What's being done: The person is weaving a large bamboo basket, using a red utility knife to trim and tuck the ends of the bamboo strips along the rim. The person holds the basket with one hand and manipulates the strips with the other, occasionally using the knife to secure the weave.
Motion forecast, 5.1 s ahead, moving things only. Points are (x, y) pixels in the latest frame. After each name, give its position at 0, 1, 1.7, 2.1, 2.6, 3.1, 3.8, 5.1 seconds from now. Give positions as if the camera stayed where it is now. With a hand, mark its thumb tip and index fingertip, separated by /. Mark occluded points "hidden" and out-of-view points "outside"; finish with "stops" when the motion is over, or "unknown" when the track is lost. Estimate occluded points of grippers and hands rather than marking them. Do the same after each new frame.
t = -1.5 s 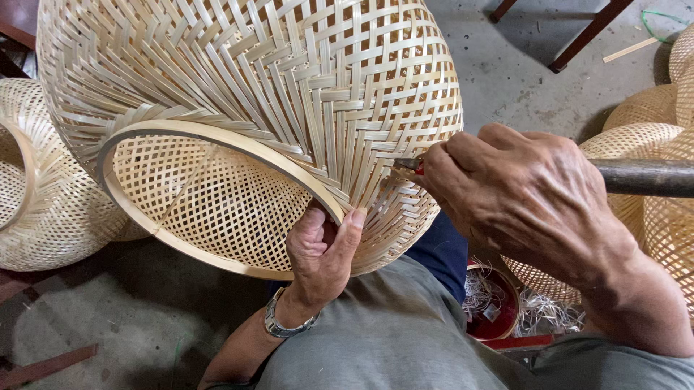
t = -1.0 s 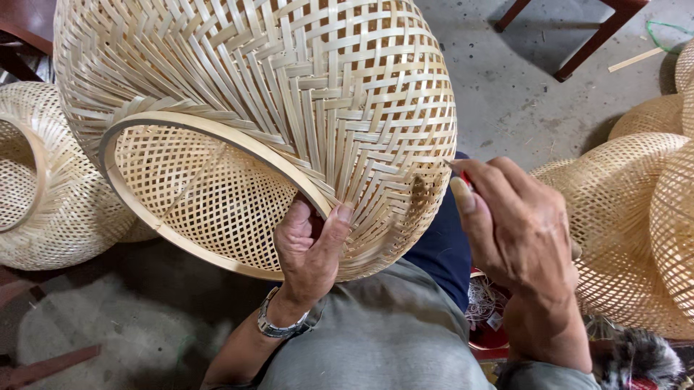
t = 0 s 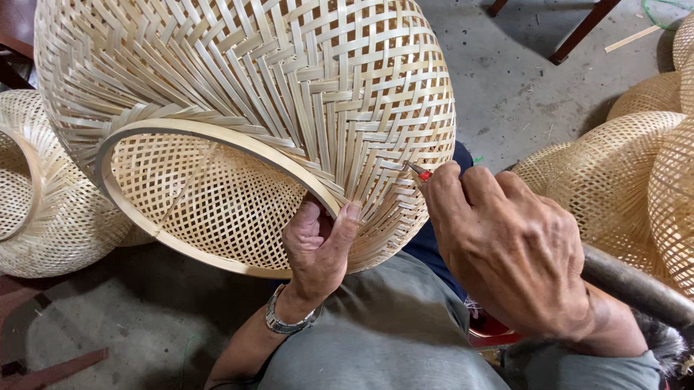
large woven bamboo basket: (247, 117) (231, 121) (233, 113) (232, 117) (233, 117) (229, 122) (232, 122) (258, 119)
red utility knife with long handle: (424, 174) (418, 166) (431, 177) (418, 174) (411, 177) (404, 175) (425, 175) (465, 151)
left hand: (353, 210)/(354, 199) (357, 210)/(356, 194) (340, 204)/(337, 201) (340, 204)/(338, 194) (349, 205)/(347, 199) (345, 205)/(343, 197) (346, 209)/(344, 203) (282, 166)/(281, 163)
right hand: (438, 199)/(456, 194) (448, 184)/(453, 159) (431, 191)/(438, 170) (422, 187)/(428, 158) (416, 196)/(423, 167) (416, 183)/(420, 151) (423, 188)/(437, 160) (430, 182)/(445, 97)

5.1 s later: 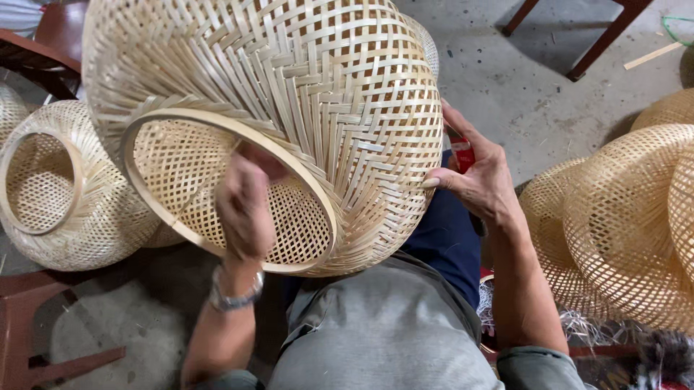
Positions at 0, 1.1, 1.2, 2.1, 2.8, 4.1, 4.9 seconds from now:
large woven bamboo basket: (266, 121) (257, 116) (258, 117) (252, 117) (245, 119) (239, 113) (238, 112)
red utility knife with long handle: (462, 154) (419, 175) (415, 178) (412, 179) (412, 181) (406, 164) (412, 163)
left hand: (286, 164)/(286, 162) (280, 91)/(272, 62) (300, 98)/(291, 78) (305, 111)/(291, 77) (311, 118)/(296, 89) (295, 114)/(277, 82) (279, 131)/(251, 96)
right hand: (427, 183)/(443, 103) (416, 188)/(420, 161) (413, 189)/(418, 162) (415, 191)/(420, 177) (413, 187)/(423, 187) (411, 172)/(418, 149) (394, 165)/(413, 139)

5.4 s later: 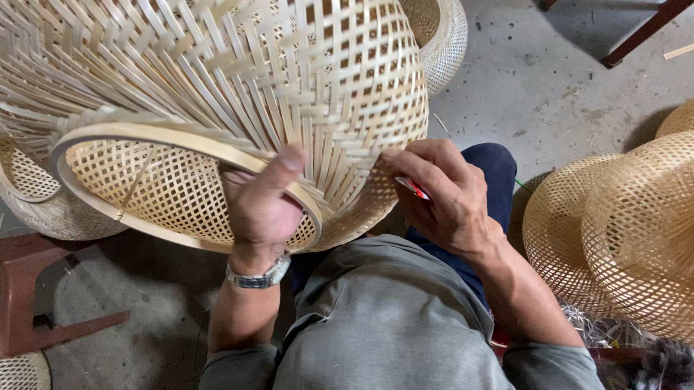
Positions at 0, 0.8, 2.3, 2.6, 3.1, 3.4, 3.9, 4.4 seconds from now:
red utility knife with long handle: (415, 190) hidden (411, 165) (409, 169) (396, 171) (398, 168) stops
left hand: (281, 161)/(273, 154) (308, 158)/(298, 122) (328, 168)/(315, 128) (332, 163)/(320, 128) (334, 158)/(334, 136) (338, 159)/(334, 132) (340, 162)/(338, 135) (346, 162)/(346, 144)
right hand: (393, 181)/(389, 156) (416, 181)/(399, 144) (432, 182)/(442, 176) (436, 187)/(426, 163) (404, 194)/(408, 167) (401, 188)/(407, 162) (400, 185)/(406, 159) (399, 179)/(410, 144)

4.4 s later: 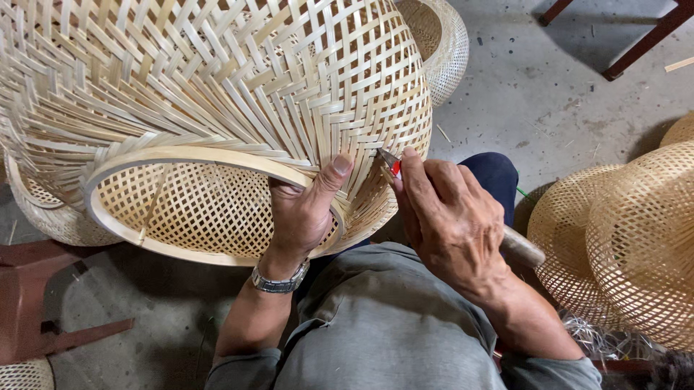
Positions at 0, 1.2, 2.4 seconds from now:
red utility knife with long handle: (396, 167) (424, 184) hidden
right hand: (395, 182)/(405, 148) (383, 187)/(390, 153) (448, 166)/(438, 124)

